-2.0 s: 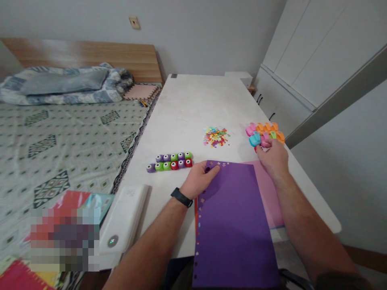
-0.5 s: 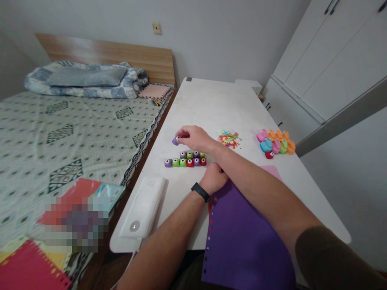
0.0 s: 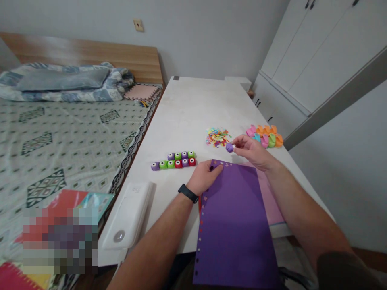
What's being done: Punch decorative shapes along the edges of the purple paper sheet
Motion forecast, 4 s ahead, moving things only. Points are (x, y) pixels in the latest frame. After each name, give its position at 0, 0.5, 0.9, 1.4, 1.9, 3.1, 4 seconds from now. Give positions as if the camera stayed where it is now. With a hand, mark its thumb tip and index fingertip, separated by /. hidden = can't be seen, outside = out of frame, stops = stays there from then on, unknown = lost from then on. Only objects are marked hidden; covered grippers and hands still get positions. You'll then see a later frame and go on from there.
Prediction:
small purple craft punch: (230, 147) (239, 159) (238, 162) (239, 162) (238, 165) stops
right hand: (232, 150)/(232, 144) (240, 163)/(238, 157) (240, 166)/(238, 159) (240, 168)/(240, 160) (239, 172)/(234, 160) (238, 171)/(232, 163) (237, 171)/(234, 165)

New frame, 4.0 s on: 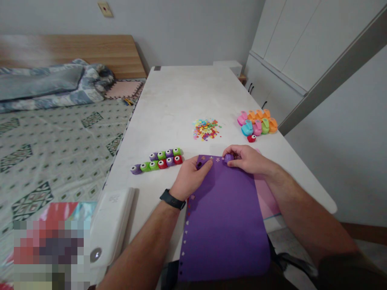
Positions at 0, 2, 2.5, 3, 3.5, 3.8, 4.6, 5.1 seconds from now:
purple paper sheet: (226, 214) (228, 229) (230, 231) (229, 231) (229, 228) stops
small purple craft punch: (229, 160) (232, 141) (234, 140) (236, 137) (239, 135) (235, 137) (225, 134) (221, 135)
left hand: (215, 162)/(213, 167) (218, 178)/(216, 181) (216, 181)/(220, 180) stops
right hand: (227, 165)/(224, 159) (236, 135)/(231, 144) (239, 133)/(232, 143) (242, 129)/(236, 140) (247, 126)/(235, 137) (239, 130)/(236, 139) (223, 128)/(227, 133) (218, 131)/(222, 137)

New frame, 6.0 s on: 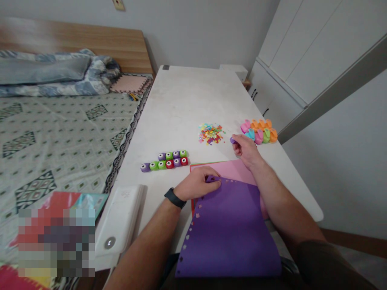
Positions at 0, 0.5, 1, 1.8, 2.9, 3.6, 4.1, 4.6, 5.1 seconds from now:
purple paper sheet: (229, 226) (230, 231) (232, 240) (233, 237) (233, 231) (229, 224) (227, 224) stops
small purple craft punch: (233, 141) (241, 137) (242, 137) (244, 136) (244, 137) (245, 138) (232, 143) stops
left hand: (220, 183)/(222, 182) (225, 196)/(228, 195) (225, 211)/(231, 210) (223, 207)/(229, 205) (224, 198)/(229, 196) (222, 183)/(224, 180) stops
right hand: (233, 136)/(235, 141) (243, 132)/(243, 139) (244, 133)/(244, 138) (248, 131)/(247, 138) (249, 131)/(240, 138) (247, 133)/(240, 139) (234, 138)/(234, 145) (229, 137)/(233, 142) (228, 139)/(232, 143)

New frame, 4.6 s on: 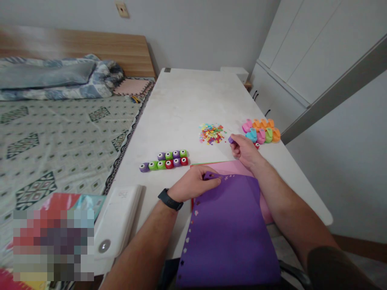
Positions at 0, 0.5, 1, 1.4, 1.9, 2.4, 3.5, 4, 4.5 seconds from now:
purple paper sheet: (227, 227) (227, 227) (228, 228) (227, 229) (228, 233) (227, 233) (227, 233) (226, 232) (225, 237)
small purple craft punch: (231, 140) (231, 143) (234, 139) (265, 132) (265, 148) stops
right hand: (230, 135)/(234, 141) (229, 137)/(233, 142) (235, 134)/(237, 139) (265, 131)/(264, 126) (263, 150)/(265, 148) (261, 149)/(264, 146) (263, 151)/(264, 144) (242, 141)/(243, 133) (161, 153)/(161, 147)

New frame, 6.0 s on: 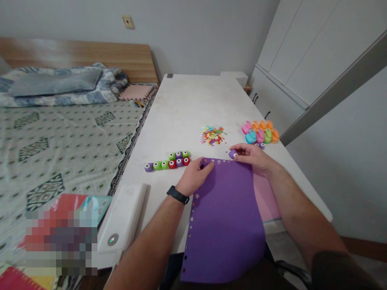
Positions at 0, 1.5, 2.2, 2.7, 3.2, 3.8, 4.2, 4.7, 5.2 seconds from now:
small purple craft punch: (233, 154) (235, 156) (234, 160) (232, 162) stops
right hand: (235, 159)/(231, 150) (236, 160)/(231, 151) (236, 165)/(230, 154) (235, 167)/(228, 158) (233, 167)/(228, 160) stops

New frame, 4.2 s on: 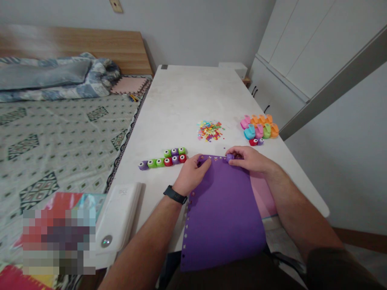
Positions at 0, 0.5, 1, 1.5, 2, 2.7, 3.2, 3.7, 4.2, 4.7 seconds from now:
small purple craft punch: (230, 159) (229, 159) (229, 159) (230, 157) (233, 154) (230, 158) (228, 158) (231, 157) (232, 151) (234, 143)
left hand: (212, 161)/(210, 165) (212, 160)/(210, 165) (212, 160)/(210, 165) (211, 160)/(211, 164) (215, 160)/(211, 154) (235, 166)/(230, 156) (234, 166)/(228, 158) (227, 166)/(221, 152) (209, 158)/(205, 151) (209, 162)/(204, 154)
right hand: (230, 163)/(226, 158) (228, 163)/(226, 158) (228, 163)/(225, 159) (230, 162)/(226, 156) (233, 159)/(229, 154) (231, 163)/(226, 158) (230, 163)/(224, 159) (230, 162)/(226, 156) (230, 157)/(227, 149) (236, 141)/(231, 141)

